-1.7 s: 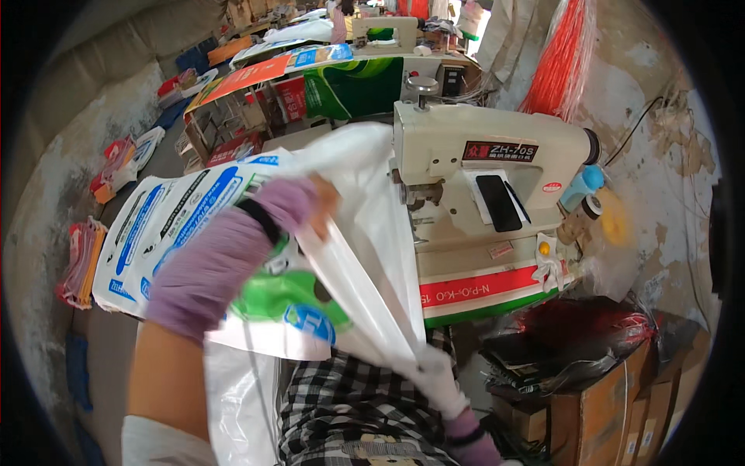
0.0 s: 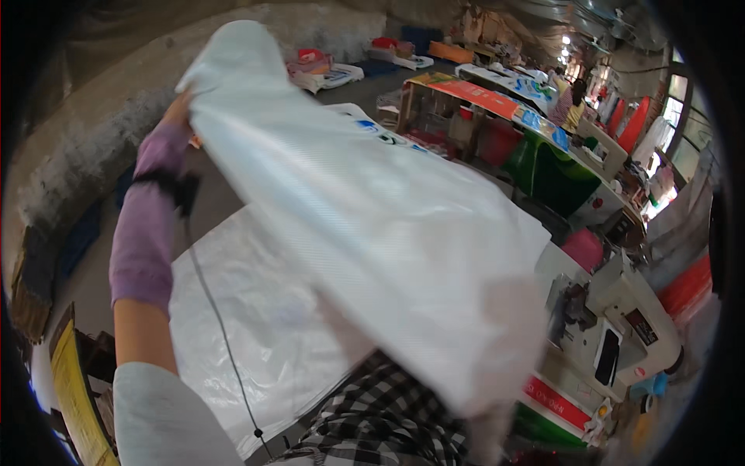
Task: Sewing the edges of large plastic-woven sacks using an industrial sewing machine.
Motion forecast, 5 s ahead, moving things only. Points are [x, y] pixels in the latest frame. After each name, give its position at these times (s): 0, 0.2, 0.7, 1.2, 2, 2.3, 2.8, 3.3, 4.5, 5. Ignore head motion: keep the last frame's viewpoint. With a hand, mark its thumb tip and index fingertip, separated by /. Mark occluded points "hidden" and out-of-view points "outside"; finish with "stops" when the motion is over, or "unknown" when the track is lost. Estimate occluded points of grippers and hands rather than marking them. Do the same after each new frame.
white woven sack with cow print: [367, 227] [310, 237] [220, 285] [234, 298] [270, 320] [288, 317] [372, 322] stops
white woven sack with cow print: [378, 130] [378, 130] [378, 130] [378, 130] [378, 130] [378, 130] [378, 130] [442, 236] [429, 242] [422, 272]
left hand: [193, 94]/[212, 95] [150, 291]/[157, 272] [128, 315]/[119, 304] [203, 412]/[212, 406] [230, 441]/[229, 442] [229, 426]/[210, 413] [342, 374]/[356, 364] [448, 325]/[449, 320] [377, 370]/[380, 365] [266, 374]/[273, 369]
right hand: [499, 403]/[499, 385] [380, 401]/[369, 383] [366, 333]/[360, 320] [394, 347]/[396, 327] [402, 346]/[408, 332] [398, 341]/[408, 328] [389, 374]/[392, 363] [466, 381]/[463, 375] [374, 393]/[377, 392] [543, 325]/[557, 312]

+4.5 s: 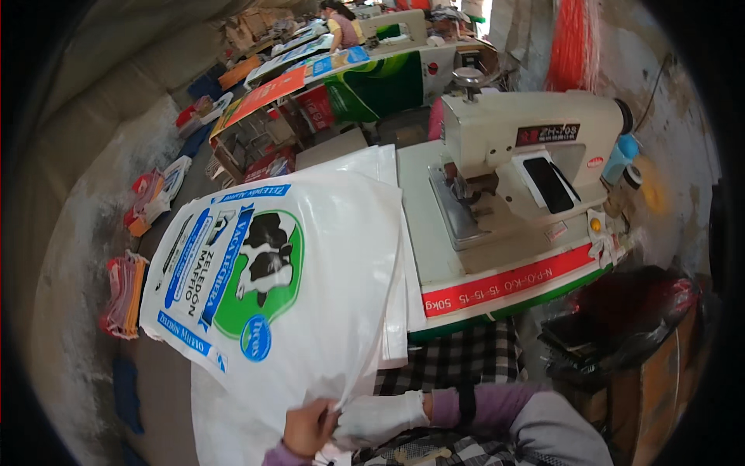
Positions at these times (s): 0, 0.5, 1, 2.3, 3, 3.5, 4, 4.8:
white woven sack with cow print: [279, 280] [291, 314] [293, 320] [354, 241] [343, 225] [331, 268] [369, 262] [366, 272]
left hand: [335, 409]/[334, 404] outside [193, 217]/[194, 207] [325, 229]/[323, 205] [311, 265]/[312, 244] [417, 427]/[429, 404] [421, 238]/[403, 228] [439, 401]/[441, 396]
right hand: [347, 430]/[353, 425] [441, 236]/[441, 215] [423, 384]/[410, 371] [473, 273]/[472, 253] [474, 278]/[469, 271] [447, 301]/[431, 294] [481, 321]/[487, 285] [506, 323]/[498, 308]

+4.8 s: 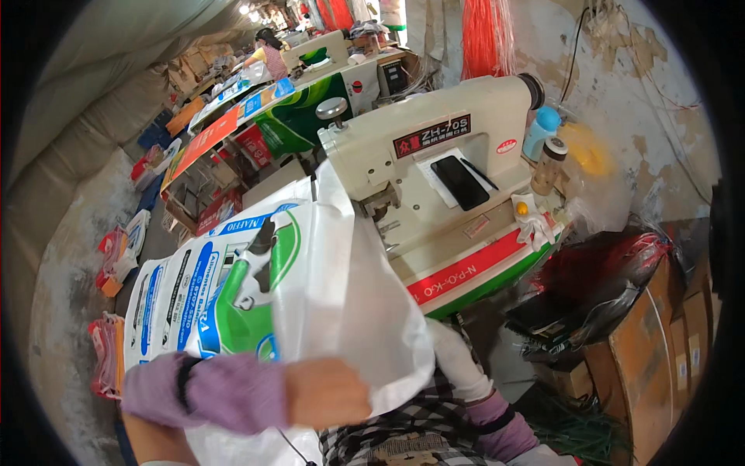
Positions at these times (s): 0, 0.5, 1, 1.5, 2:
white woven sack with cow print: [297, 303] [281, 325] [286, 289] [281, 267] [286, 290]
left hand: [346, 413]/[347, 408] outside [352, 333]/[345, 311] [332, 395]/[323, 392] [214, 270]/[199, 275]
right hand: [424, 331]/[418, 317] [391, 395]/[382, 378] [424, 413]/[430, 407] [389, 321]/[391, 317] [410, 422]/[406, 409]

